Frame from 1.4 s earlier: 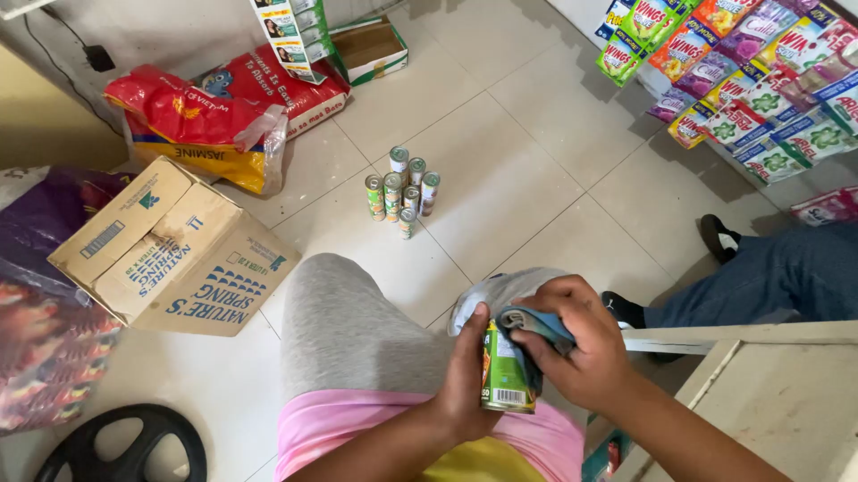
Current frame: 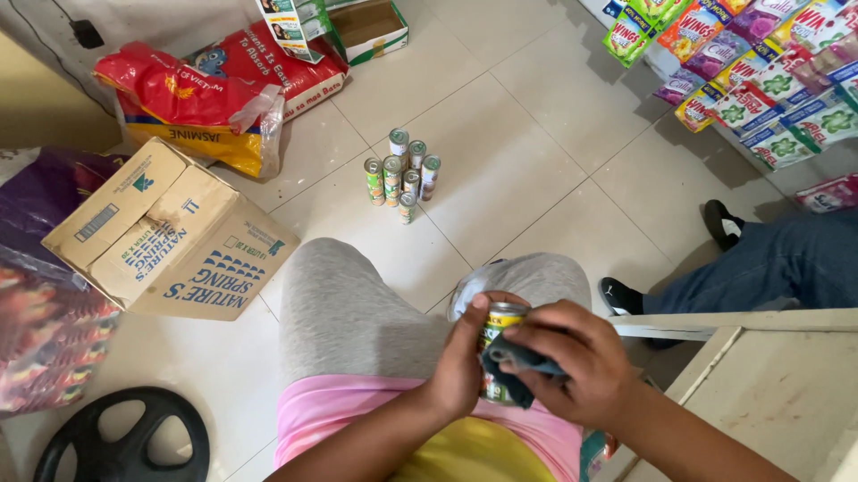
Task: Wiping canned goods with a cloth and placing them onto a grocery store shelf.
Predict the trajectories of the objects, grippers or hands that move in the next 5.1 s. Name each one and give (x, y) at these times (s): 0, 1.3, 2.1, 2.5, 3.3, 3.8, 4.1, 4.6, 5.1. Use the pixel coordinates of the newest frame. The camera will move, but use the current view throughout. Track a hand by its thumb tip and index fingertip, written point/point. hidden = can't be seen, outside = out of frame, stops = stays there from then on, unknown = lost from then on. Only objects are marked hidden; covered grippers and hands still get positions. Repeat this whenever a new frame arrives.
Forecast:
green Fresca tuna can: (500, 351) (498, 353) (495, 338) (508, 373) (505, 367) (498, 334) (509, 374) (499, 341) (493, 336)
folded blue cloth: (516, 364) (505, 370) (489, 394) (523, 350) (524, 346) (498, 389) (533, 344) (506, 379) (490, 396)
left hand: (478, 297)/(520, 310) (476, 298)/(517, 314) (468, 290)/(508, 310) (487, 300)/(527, 317) (484, 295)/(538, 330) (468, 289)/(522, 308) (492, 306)/(540, 339) (474, 293)/(533, 317) (459, 283)/(516, 311)
right hand: (509, 365)/(516, 333) (497, 374)/(502, 339) (494, 403)/(483, 363) (512, 347)/(520, 314) (512, 347)/(522, 310) (490, 398)/(491, 356) (519, 344)/(535, 312) (497, 380)/(502, 346) (485, 408)/(481, 370)

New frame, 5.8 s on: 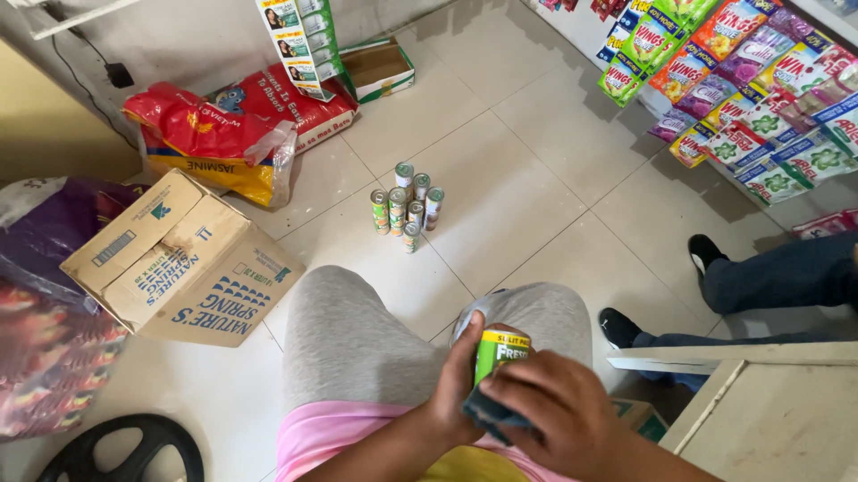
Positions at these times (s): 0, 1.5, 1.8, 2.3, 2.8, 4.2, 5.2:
green Fresca tuna can: (499, 359) (497, 360) (497, 379) (494, 358) (504, 399) (508, 393) (495, 355)
folded blue cloth: (493, 412) (491, 408) (506, 394) (487, 412) (518, 374) (528, 363) (496, 398)
left hand: (471, 312)/(517, 341) (471, 318)/(510, 341) (479, 324)/(519, 351) (464, 314)/(505, 338) (494, 327)/(533, 359) (487, 330)/(524, 346) (467, 316)/(512, 340)
right hand: (493, 420)/(491, 384) (490, 411)/(490, 377) (500, 399)/(501, 363) (485, 420)/(483, 386) (511, 376)/(512, 342) (517, 360)/(524, 330) (493, 407)/(494, 374)

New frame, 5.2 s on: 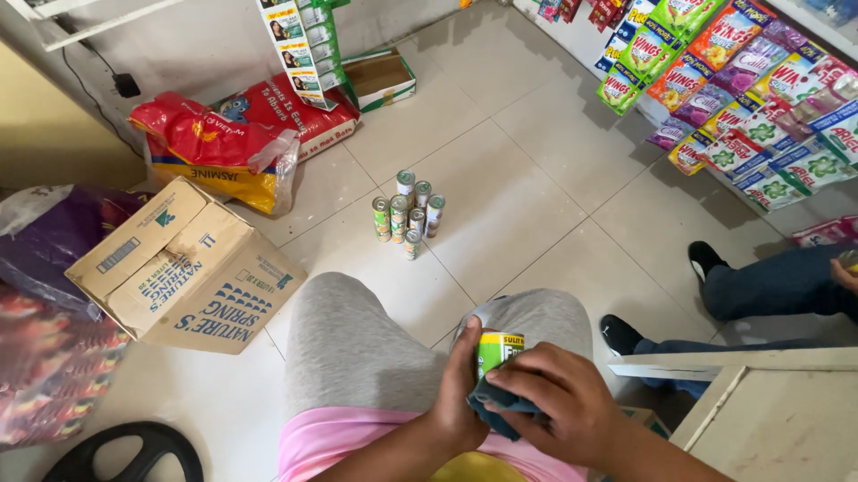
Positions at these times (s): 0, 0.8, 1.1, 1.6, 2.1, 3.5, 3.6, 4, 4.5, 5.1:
green Fresca tuna can: (497, 360) (492, 364) (503, 393) (500, 366) (502, 398) (517, 402) (515, 402) (507, 369) (507, 397) (509, 398)
folded blue cloth: (499, 402) (492, 417) (519, 384) (490, 416) (519, 378) (536, 371) (535, 369) (494, 417) (532, 374) (529, 374)
left hand: (469, 321)/(514, 345) (461, 315)/(520, 351) (487, 328)/(533, 359) (469, 319)/(514, 343) (489, 330)/(526, 351) (501, 338)/(541, 346) (499, 343)/(537, 343) (481, 329)/(540, 349) (485, 337)/(528, 369) (489, 331)/(536, 367)
right hand: (495, 410)/(496, 378) (484, 427)/(487, 393) (512, 383)/(516, 350) (492, 426)/(488, 390) (512, 382)/(517, 350) (525, 369)/(533, 337) (524, 367)/(534, 336) (499, 435)/(494, 394) (520, 372)/(535, 344) (521, 375)/(529, 343)

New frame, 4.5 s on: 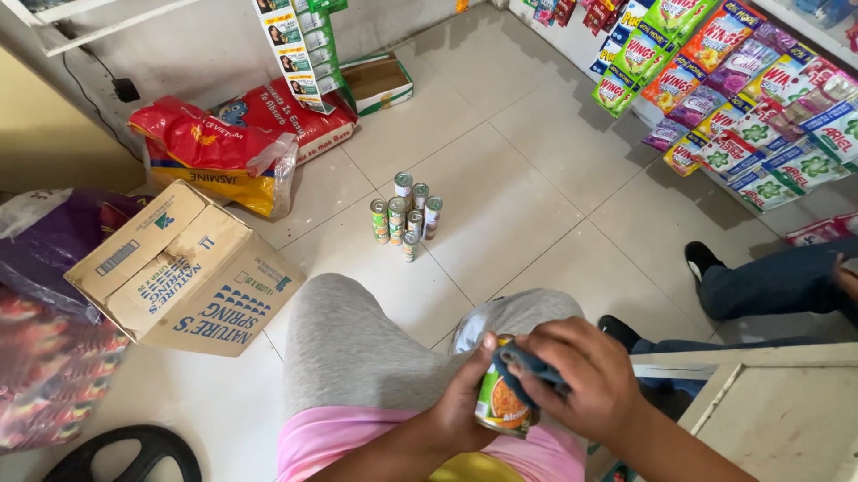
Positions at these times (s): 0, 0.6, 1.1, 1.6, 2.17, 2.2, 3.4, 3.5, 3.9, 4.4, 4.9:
green Fresca tuna can: (504, 394) (506, 395) (500, 361) (505, 401) (501, 376) (502, 386) (500, 359) (502, 357) (531, 387) (506, 363) (505, 370)
folded blue cloth: (527, 370) (524, 370) (494, 406) (525, 378) (507, 394) (512, 384) (501, 400) (501, 398) (552, 353) (514, 399) (509, 399)
left hand: (481, 336)/(524, 366) (486, 329)/(532, 364) (473, 318)/(528, 348) (492, 336)/(532, 358) (482, 325)/(534, 354) (485, 327)/(533, 356) (473, 325)/(509, 349) (475, 323)/(515, 347) (499, 337)/(526, 341) (477, 324)/(533, 344) (478, 332)/(514, 349)
right hand: (516, 368)/(529, 340) (517, 371)/(524, 338) (498, 418)/(495, 381) (513, 380)/(524, 350) (500, 403)/(509, 366) (501, 394)/(513, 359) (496, 411)/(496, 375) (493, 409)/(497, 370) (530, 349)/(544, 322) (501, 407)/(508, 369) (503, 411)/(507, 371)

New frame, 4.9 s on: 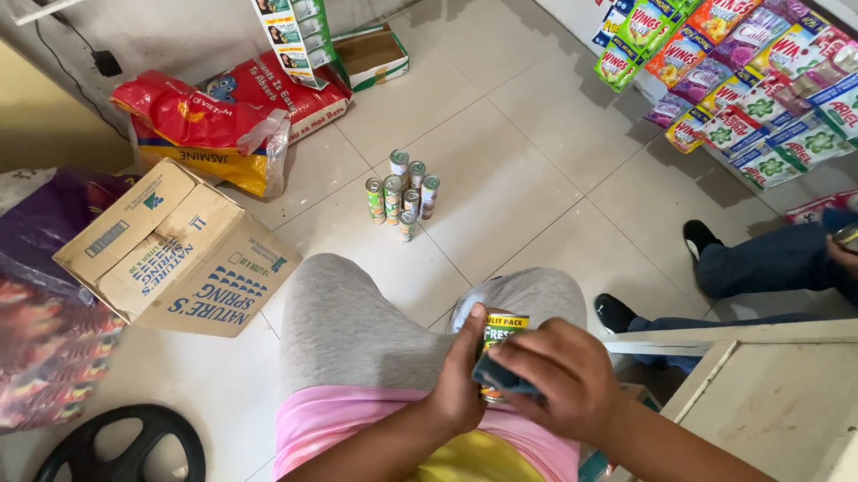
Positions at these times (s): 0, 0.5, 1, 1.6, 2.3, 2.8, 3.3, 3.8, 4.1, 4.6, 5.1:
green Fresca tuna can: (499, 348) (514, 368) (502, 332) (491, 334) (516, 369) (495, 349) (494, 345) (497, 349) (512, 366) (517, 351) (514, 357)
folded blue cloth: (501, 376) (544, 335) (586, 302) (536, 339) (538, 337) (537, 321) (531, 315) (535, 318) (534, 324) (545, 307) (537, 314)
left hand: (472, 310)/(508, 327) (488, 313)/(527, 330) (528, 348)/(504, 300) (509, 337)/(493, 297) (530, 380)/(526, 323) (515, 349)/(501, 310) (517, 353)/(499, 305) (508, 356)/(499, 312) (516, 377)/(508, 325) (551, 368)/(510, 301) (534, 365)/(509, 304)
right hand: (495, 388)/(499, 349) (524, 335)/(537, 305) (600, 285)/(588, 268) (514, 346)/(530, 312) (518, 349)/(532, 308) (514, 335)/(534, 297) (528, 345)/(528, 287) (519, 333)/(531, 294) (510, 343)/(530, 303) (522, 325)/(545, 286) (536, 346)/(531, 285)

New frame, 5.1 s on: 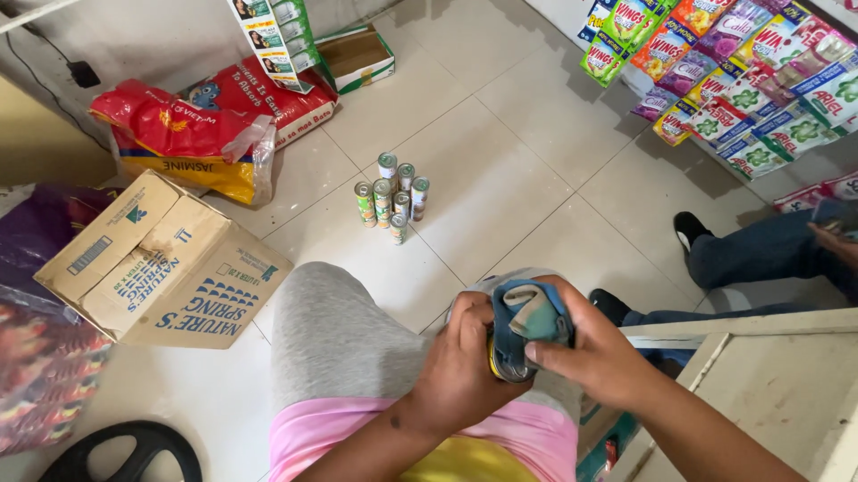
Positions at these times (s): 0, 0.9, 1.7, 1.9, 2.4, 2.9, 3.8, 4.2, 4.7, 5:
green Fresca tuna can: (505, 364) (502, 363) (497, 360) (495, 353) (501, 355) (492, 351) (487, 345) (499, 348) (516, 405) (505, 361)
folded blue cloth: (528, 319) (537, 329) (527, 343) (529, 342) (560, 315) (533, 329) (529, 329) (545, 309) (530, 343) (535, 314)
left hand: (527, 371)/(498, 310) (519, 378)/(501, 318) (525, 359)/(504, 315) (527, 356)/(503, 313) (527, 366)/(500, 313) (508, 342)/(494, 313) (494, 331)/(485, 310) (518, 357)/(496, 312) (530, 436)/(543, 362) (525, 378)/(506, 320)
right hand: (528, 352)/(521, 290) (524, 344)/(518, 299) (504, 371)/(527, 322) (508, 370)/(527, 324) (537, 336)/(545, 306) (517, 368)/(518, 300) (507, 363)/(510, 298) (522, 338)/(532, 279) (511, 383)/(509, 292) (520, 342)/(523, 283)

